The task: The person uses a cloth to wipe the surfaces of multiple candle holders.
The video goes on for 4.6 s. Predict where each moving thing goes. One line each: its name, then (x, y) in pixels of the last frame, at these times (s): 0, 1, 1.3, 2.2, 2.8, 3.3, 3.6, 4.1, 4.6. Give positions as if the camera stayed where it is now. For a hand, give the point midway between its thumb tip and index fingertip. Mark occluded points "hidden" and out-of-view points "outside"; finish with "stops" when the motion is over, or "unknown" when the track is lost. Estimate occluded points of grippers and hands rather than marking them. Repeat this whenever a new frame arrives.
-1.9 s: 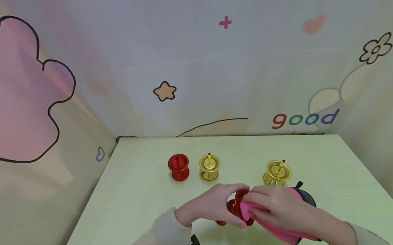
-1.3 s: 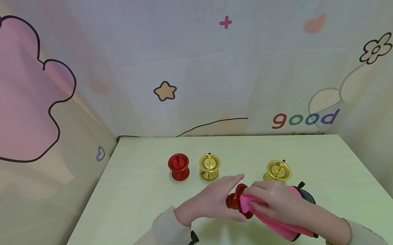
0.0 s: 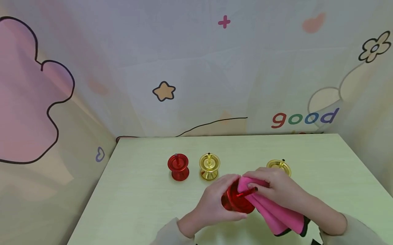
red metal candle holder: (237, 198) (237, 193) (239, 205) (241, 201) (235, 189) (239, 204) (238, 205) (230, 189) (236, 203)
pink cloth with black trim: (276, 208) (272, 210) (277, 216) (276, 215) (266, 210) (273, 216) (271, 213) (257, 206) (267, 211)
left hand: (243, 191) (241, 187) (244, 196) (248, 194) (242, 185) (245, 195) (243, 197) (234, 182) (240, 195)
right hand: (246, 177) (245, 177) (247, 183) (249, 182) (244, 175) (244, 185) (243, 184) (239, 175) (240, 183)

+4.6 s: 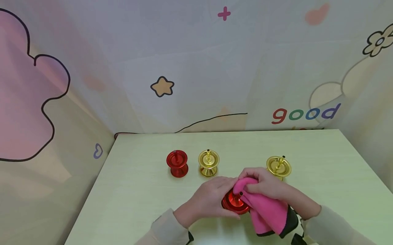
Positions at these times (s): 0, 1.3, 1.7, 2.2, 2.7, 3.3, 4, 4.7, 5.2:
red metal candle holder: (235, 201) (231, 188) (224, 179) (226, 176) (227, 175) (233, 192) (231, 175) (232, 190) (232, 177)
pink cloth with black trim: (266, 208) (261, 206) (256, 196) (243, 198) (240, 206) (253, 213) (243, 204) (251, 211) (243, 206)
left hand: (239, 192) (235, 182) (227, 173) (229, 170) (230, 169) (236, 184) (230, 169) (234, 181) (229, 169)
right hand: (240, 180) (239, 176) (249, 165) (242, 165) (240, 173) (241, 178) (243, 172) (239, 174) (242, 171)

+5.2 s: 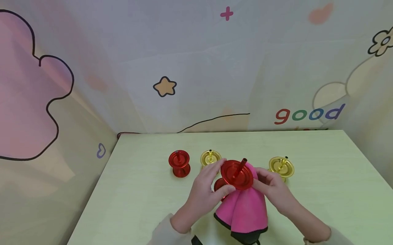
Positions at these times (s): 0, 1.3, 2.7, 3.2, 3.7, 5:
red metal candle holder: (234, 178) (235, 185) (236, 197) (236, 176) (234, 177) (236, 195)
pink cloth with black trim: (245, 207) (247, 211) (253, 216) (245, 206) (241, 208) (252, 219)
left hand: (231, 170) (234, 177) (238, 190) (231, 171) (235, 172) (243, 188)
right hand: (244, 172) (244, 175) (242, 178) (247, 170) (246, 175) (246, 183)

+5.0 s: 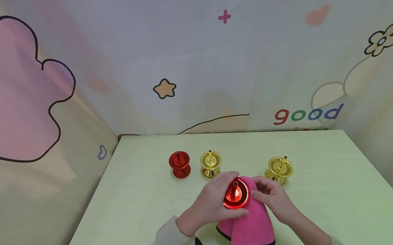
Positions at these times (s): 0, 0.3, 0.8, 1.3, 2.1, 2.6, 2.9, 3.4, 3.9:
red metal candle holder: (235, 195) (237, 197) (239, 182) (244, 168) stops
pink cloth with black trim: (251, 218) (255, 219) (274, 216) (283, 215) (286, 215) (300, 211) (304, 213) (308, 214) (309, 215)
left hand: (242, 188) (244, 191) (245, 173) (248, 160) (250, 158) (258, 169) (270, 172) (276, 164) (278, 165)
right hand: (245, 183) (248, 185) (267, 185) (278, 185) (282, 187) (296, 182) (301, 182) (306, 185) (306, 186)

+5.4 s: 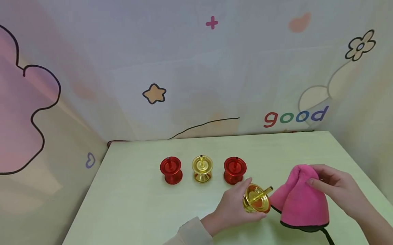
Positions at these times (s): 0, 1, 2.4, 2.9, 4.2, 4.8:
gold metal candle holder: (255, 199) (236, 193) (238, 198) (236, 208) (236, 193) (238, 205)
pink cloth with black trim: (302, 199) (274, 198) (280, 218) (289, 215) (281, 217) (288, 219)
left hand: (257, 190) (241, 182) (248, 193) (247, 200) (251, 187) (248, 198)
right hand: (299, 172) (265, 169) (246, 189) (242, 205) (248, 182) (244, 200)

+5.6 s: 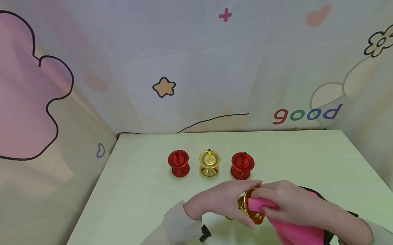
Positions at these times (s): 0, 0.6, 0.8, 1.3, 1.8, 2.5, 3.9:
gold metal candle holder: (247, 205) (249, 197) (249, 204) (247, 205) (242, 193) (240, 187) (251, 208)
pink cloth with black trim: (296, 219) (293, 218) (295, 221) (292, 221) (290, 203) (270, 213) (289, 216)
left hand: (257, 197) (259, 190) (259, 197) (257, 202) (248, 187) (248, 181) (256, 199)
right hand: (252, 199) (254, 186) (254, 199) (251, 197) (263, 165) (248, 181) (255, 187)

